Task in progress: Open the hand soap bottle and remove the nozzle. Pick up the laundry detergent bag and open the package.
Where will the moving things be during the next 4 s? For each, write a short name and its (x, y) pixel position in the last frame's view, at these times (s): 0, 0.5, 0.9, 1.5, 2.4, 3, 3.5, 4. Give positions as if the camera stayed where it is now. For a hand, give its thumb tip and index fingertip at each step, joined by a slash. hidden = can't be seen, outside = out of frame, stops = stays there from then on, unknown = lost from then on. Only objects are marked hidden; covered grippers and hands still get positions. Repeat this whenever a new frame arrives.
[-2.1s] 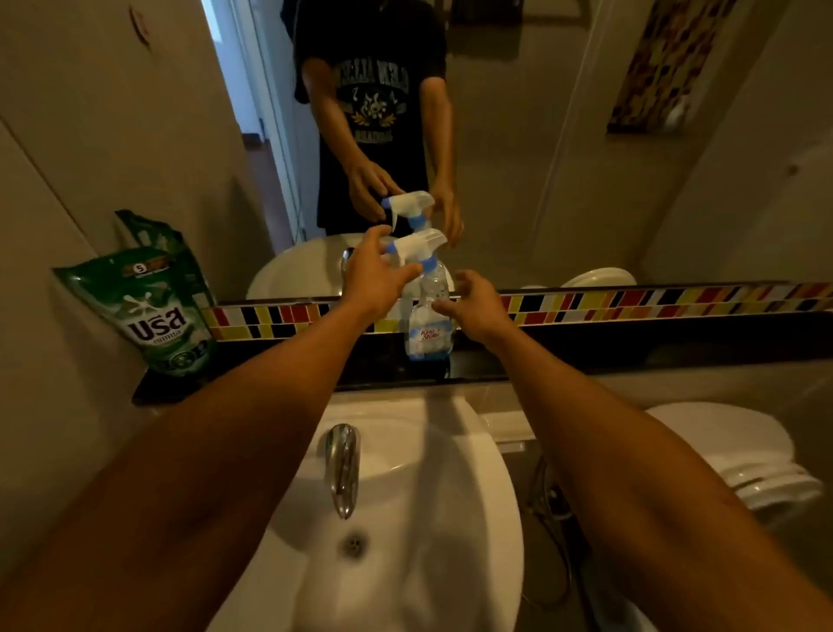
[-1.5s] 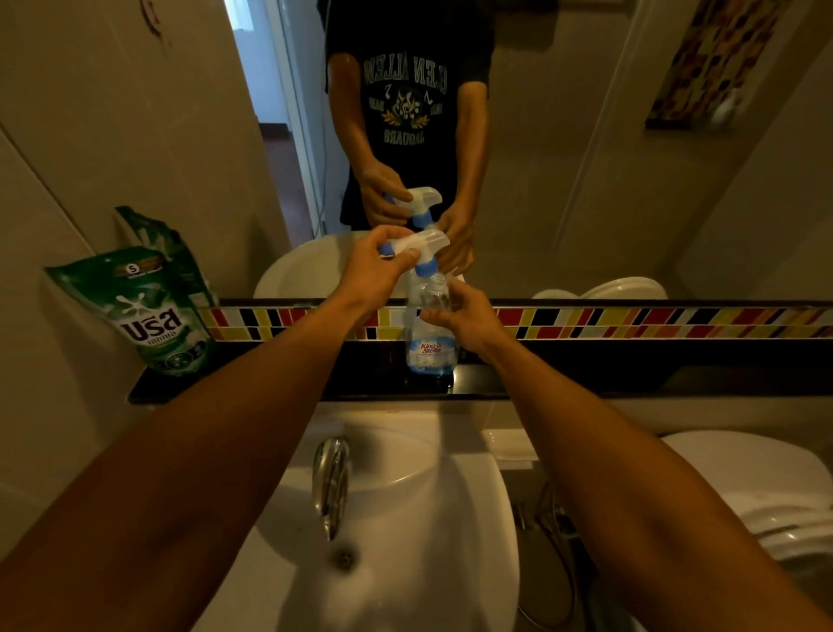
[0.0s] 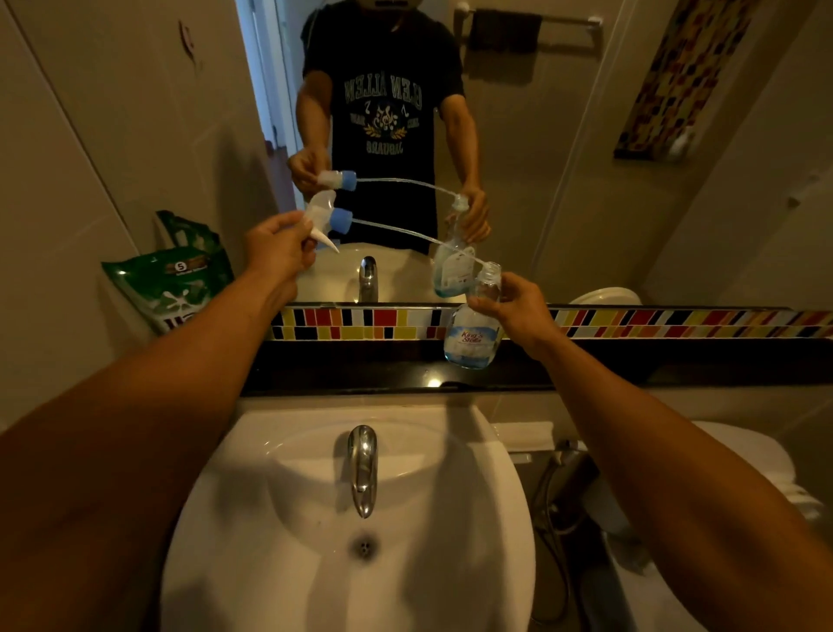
clear spray bottle with blue label: (475, 322) (428, 337) (394, 330) stops
white and blue spray nozzle with tube: (325, 219) (319, 308) (327, 342) (328, 359) (335, 353) (335, 353) (335, 353) hidden
green laundry detergent pouch: (169, 292) (169, 292) (169, 292) (169, 292) (169, 292) (184, 307) (206, 306) (280, 295)
left hand: (309, 222)/(309, 214) (306, 313)/(306, 309) (317, 352)/(314, 347) (318, 369)/(308, 361) (167, 341)/(134, 320) (147, 326)/(149, 314) (164, 318)/(170, 314) (231, 293)/(243, 291)
right hand: (473, 302)/(480, 284) (425, 317)/(430, 298) (390, 313)/(394, 293) (395, 324)/(416, 291) (249, 330)/(247, 296) (222, 300)/(213, 296) (246, 299)/(238, 304) (306, 307)/(326, 280)

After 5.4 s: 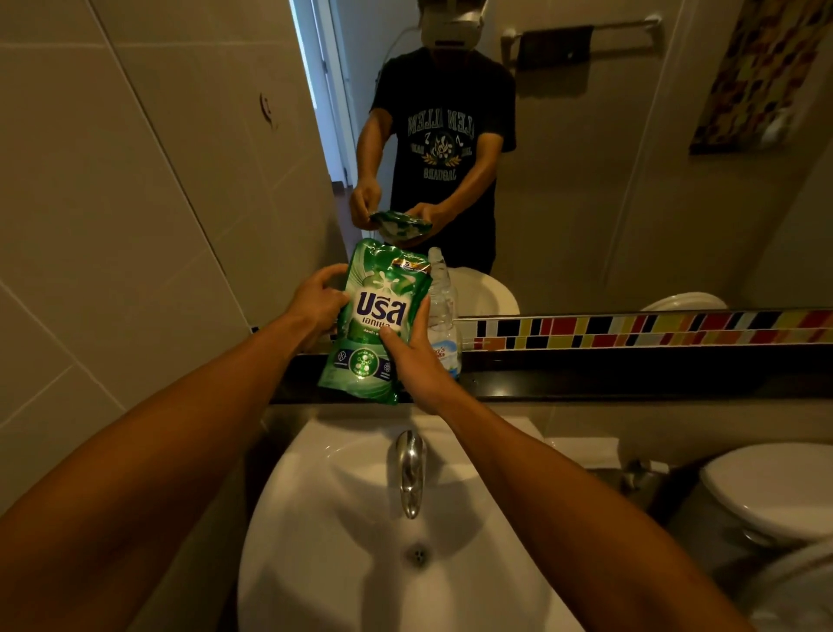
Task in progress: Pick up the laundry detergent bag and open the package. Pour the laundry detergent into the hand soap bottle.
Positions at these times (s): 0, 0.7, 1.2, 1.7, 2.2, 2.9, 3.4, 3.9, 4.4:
green laundry detergent pouch: (376, 321) (375, 318) (377, 316) (377, 314) (373, 313) (369, 310) (368, 308) stops
left hand: (347, 297)/(350, 270) (351, 289)/(355, 263) (353, 285)/(358, 260) (354, 282)/(359, 257) (350, 282)/(357, 257) (346, 276)/(354, 252) (345, 273)/(355, 250) stops

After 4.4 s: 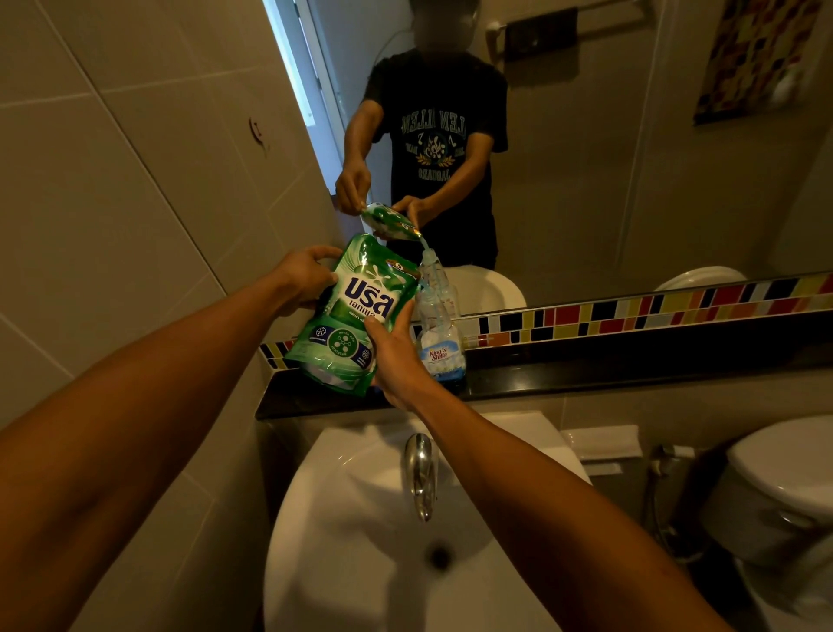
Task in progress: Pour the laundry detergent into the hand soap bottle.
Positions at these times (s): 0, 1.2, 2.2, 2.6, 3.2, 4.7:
green laundry detergent pouch: (357, 313) (356, 310) (355, 308) (354, 308) (354, 307) (391, 342)
left hand: (334, 278)/(343, 255) (332, 276)/(343, 252) (332, 272)/(345, 249) (331, 272)/(345, 249) (332, 272)/(344, 248) (362, 332)/(366, 322)
right hand: (365, 322)/(410, 292) (362, 319)/(412, 298) (361, 317)/(409, 296) (360, 316)/(406, 292) (361, 315)/(408, 297) (397, 355)/(431, 307)

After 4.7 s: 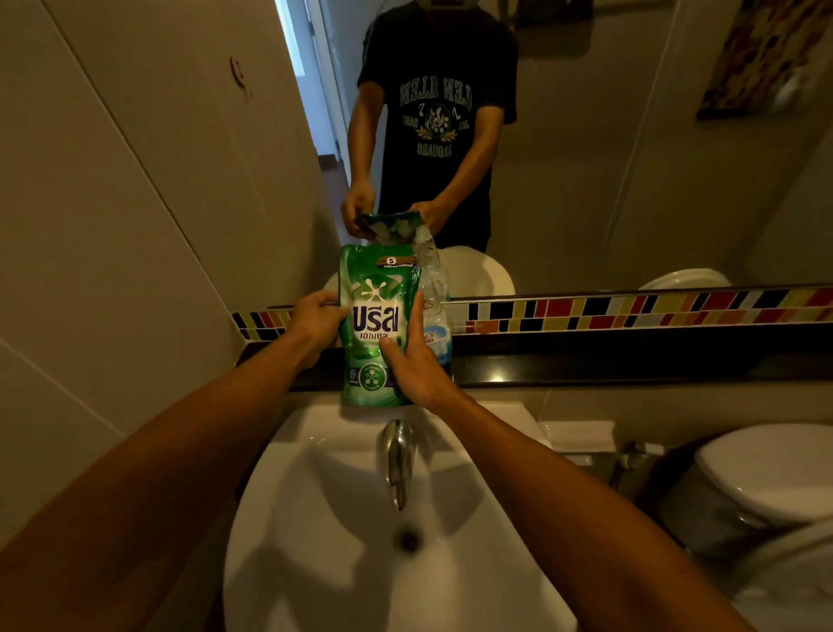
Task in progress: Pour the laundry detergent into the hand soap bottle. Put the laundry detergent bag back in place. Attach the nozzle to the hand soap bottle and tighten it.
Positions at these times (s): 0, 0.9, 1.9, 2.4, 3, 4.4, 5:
white and blue spray nozzle with tube: hidden hidden hidden (362, 353) (362, 353) (325, 309) (264, 179)
green laundry detergent pouch: (377, 324) (332, 315) (202, 311) (203, 319) (222, 332) stops
left hand: (346, 311)/(351, 301) (309, 307)/(314, 303) (205, 334)/(204, 325) (231, 358)/(217, 353) (346, 355)/(328, 339) (334, 316)/(318, 295) (283, 186)/(259, 165)
right hand: (383, 340)/(423, 291) (387, 313)/(380, 312) (274, 302)/(269, 303) (292, 335)/(301, 314) (399, 349)/(421, 329) (405, 307)/(414, 288) (400, 310)/(409, 295)

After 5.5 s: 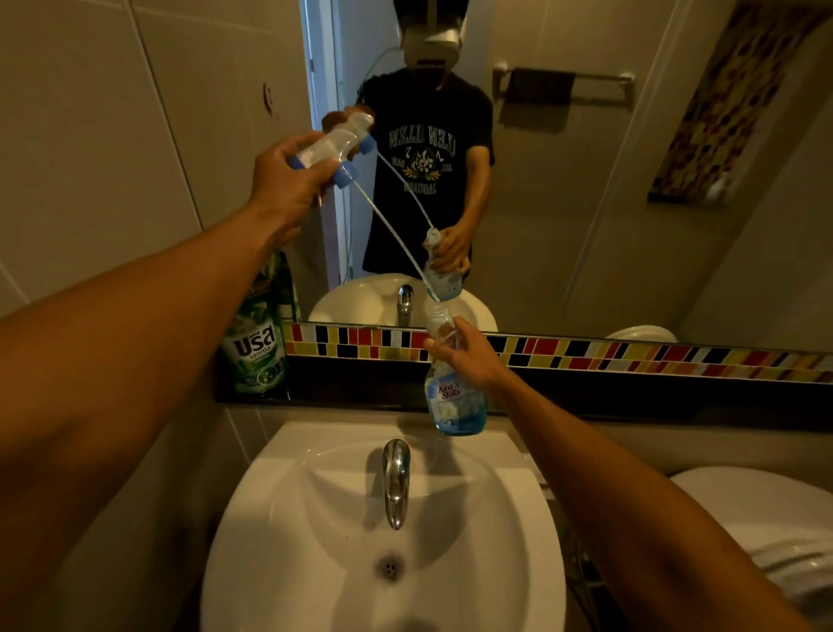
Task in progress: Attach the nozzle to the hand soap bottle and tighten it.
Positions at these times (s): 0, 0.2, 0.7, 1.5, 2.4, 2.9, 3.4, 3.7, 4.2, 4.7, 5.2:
clear spray bottle with blue label: (453, 381) (451, 377) (437, 359) (434, 357) (431, 354) (432, 355) (430, 352) stops
white and blue spray nozzle with tube: (327, 155) (345, 168) (400, 233) (412, 256) (402, 250) (397, 250) (397, 246) stops
left hand: (341, 167)/(326, 138) (353, 179)/(340, 150) (397, 243)/(397, 213) (417, 269)/(413, 236) (416, 264)/(404, 231) (414, 265)/(401, 234) (414, 263)/(401, 230) stops
right hand: (426, 340)/(431, 330) (424, 337)/(430, 330) (409, 316)/(414, 300) (404, 308)/(411, 294) (394, 305)/(404, 291) (391, 306)/(402, 291) (391, 302)/(400, 288) stops

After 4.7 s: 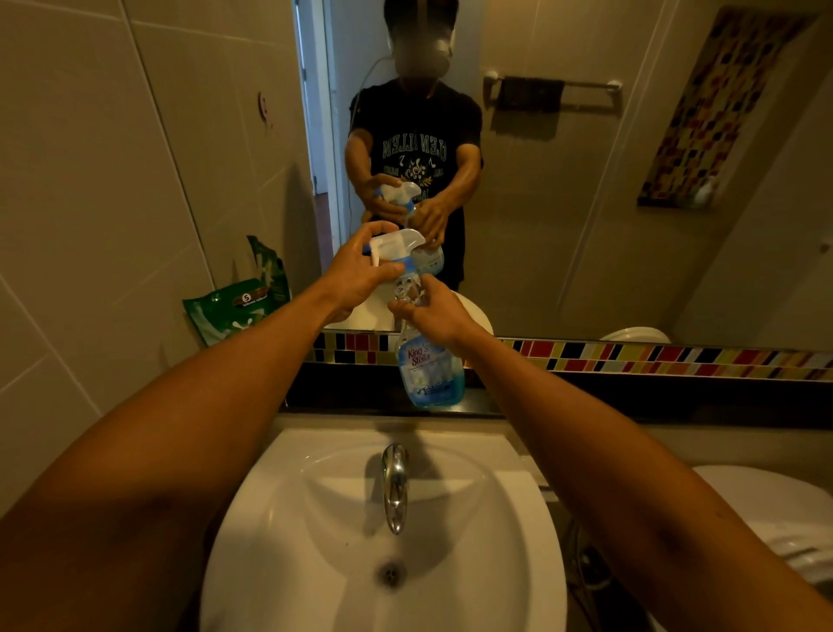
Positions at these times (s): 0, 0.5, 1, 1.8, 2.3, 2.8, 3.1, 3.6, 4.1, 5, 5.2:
clear spray bottle with blue label: (428, 352) (428, 352) (427, 352) (429, 354) (428, 355) (428, 354) (429, 354) (425, 356) (420, 364) (450, 353) (463, 352)
white and blue spray nozzle with tube: (397, 248) (397, 247) (393, 248) (398, 250) (398, 251) (395, 251) (396, 253) (393, 251) (403, 256) (457, 284) (471, 286)
left hand: (404, 268)/(398, 232) (407, 267)/(398, 231) (410, 266)/(396, 232) (407, 269)/(397, 235) (405, 269)/(396, 237) (410, 269)/(394, 236) (411, 268)/(393, 235) (408, 270)/(391, 236) (419, 273)/(406, 238) (423, 346)/(418, 335) (447, 363)/(442, 353)
right hand: (388, 302)/(401, 291) (388, 301)/(401, 292) (385, 302)/(399, 292) (390, 303)/(402, 294) (389, 305)/(402, 294) (388, 306)/(402, 293) (389, 306)/(401, 293) (381, 305)/(392, 293) (397, 318)/(396, 311) (441, 329)/(447, 309) (456, 329)/(463, 308)

